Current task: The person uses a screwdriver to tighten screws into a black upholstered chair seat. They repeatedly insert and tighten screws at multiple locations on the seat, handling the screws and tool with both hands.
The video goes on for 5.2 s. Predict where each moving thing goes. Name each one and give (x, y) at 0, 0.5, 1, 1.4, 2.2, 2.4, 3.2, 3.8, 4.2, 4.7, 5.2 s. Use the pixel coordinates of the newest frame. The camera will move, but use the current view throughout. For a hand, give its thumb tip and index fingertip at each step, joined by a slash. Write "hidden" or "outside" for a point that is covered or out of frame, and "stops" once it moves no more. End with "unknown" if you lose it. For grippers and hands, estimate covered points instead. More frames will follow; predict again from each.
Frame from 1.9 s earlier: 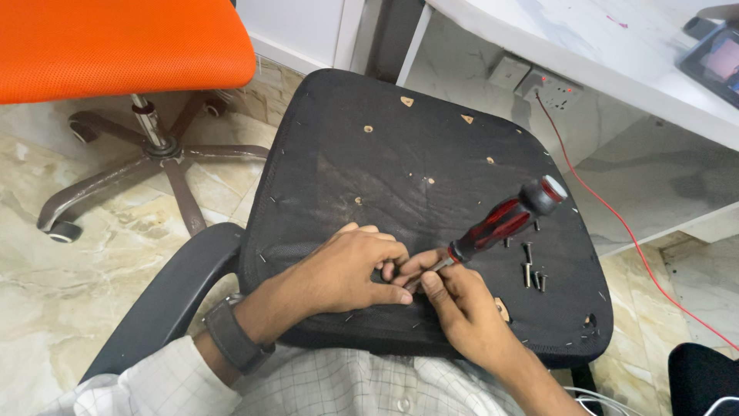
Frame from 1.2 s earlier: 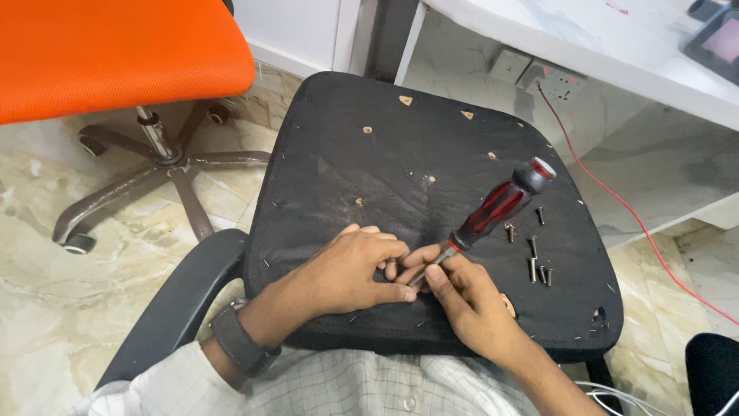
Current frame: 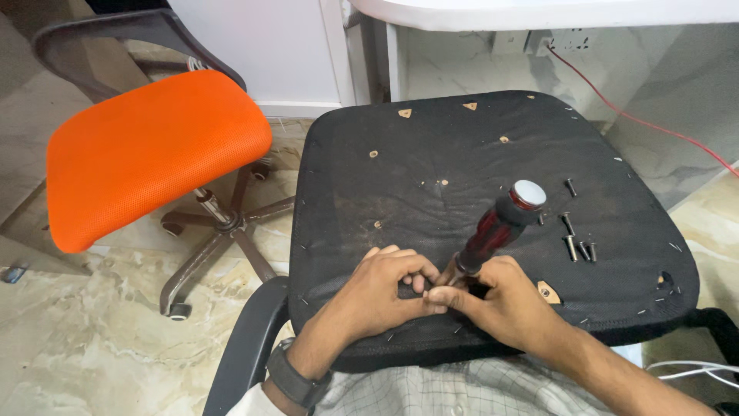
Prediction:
red and black screwdriver: (491, 235) (485, 221) (483, 222) (483, 217) (511, 240) (527, 225) (579, 219) (555, 234) (565, 223) (597, 208) (587, 223)
left hand: (443, 310)/(433, 287) (444, 311)/(426, 290) (443, 311)/(430, 286) (448, 310)/(424, 295) (445, 311)/(435, 288) (447, 310)/(431, 294) (530, 371)/(532, 288) (509, 351)/(519, 262) (501, 347)/(513, 258) (554, 338)/(518, 253) (552, 314)/(532, 248)
right hand: (434, 298)/(441, 298) (442, 280)/(440, 296) (442, 285)/(433, 294) (447, 282)/(425, 284) (448, 287)/(445, 294) (458, 269)/(454, 282) (589, 242)/(599, 232) (567, 259)/(579, 247) (573, 246)/(589, 240) (599, 242)/(627, 236) (617, 258)/(617, 232)

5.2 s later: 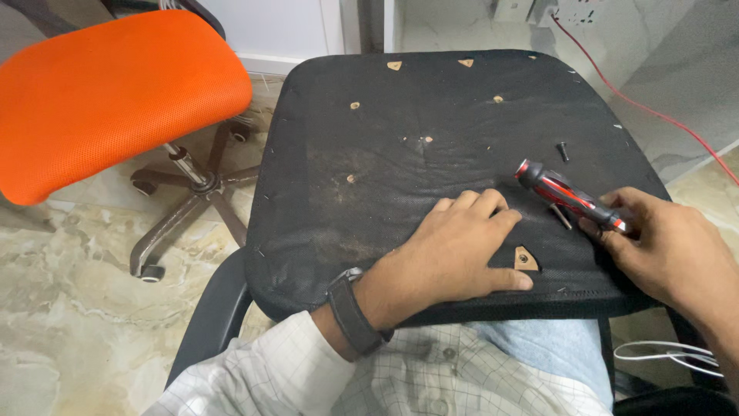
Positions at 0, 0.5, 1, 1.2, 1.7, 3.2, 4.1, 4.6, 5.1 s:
red and black screwdriver: (574, 200) (527, 238) (507, 254) (509, 259) (516, 263) (557, 209) (626, 175) (620, 172) (626, 164)
left hand: (526, 291)/(513, 222) (524, 325)/(520, 226) (530, 322)/(517, 227) (525, 326)/(515, 230) (530, 326)/(517, 230) (541, 268)/(541, 249) (523, 248)/(522, 233) (522, 267)/(529, 252) (534, 268)/(536, 255)
right hand: (600, 237)/(603, 211) (552, 256)/(545, 230) (537, 265)/(531, 228) (539, 269)/(531, 230) (540, 275)/(531, 238) (554, 240)/(554, 243) (608, 205)/(600, 231) (608, 202)/(589, 220) (618, 182)/(578, 206)

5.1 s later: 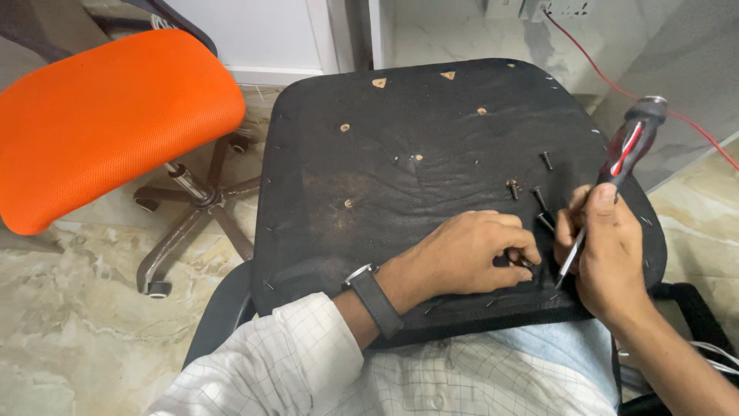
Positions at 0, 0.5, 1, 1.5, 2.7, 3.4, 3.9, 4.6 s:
red and black screwdriver: (618, 168) (657, 176) (658, 185) (602, 166) (600, 164) (634, 184) (630, 184) (617, 173)
left hand: (530, 276)/(531, 263) (531, 277)/(532, 266) (533, 274)/(524, 259) (526, 279)/(505, 255) stops
right hand: (610, 187)/(572, 211) (605, 200)/(598, 192) (588, 211)/(592, 197) (547, 232)/(527, 228) (540, 238)/(544, 238) (545, 235)/(544, 229) (540, 239)/(540, 237) (541, 237)/(536, 229)

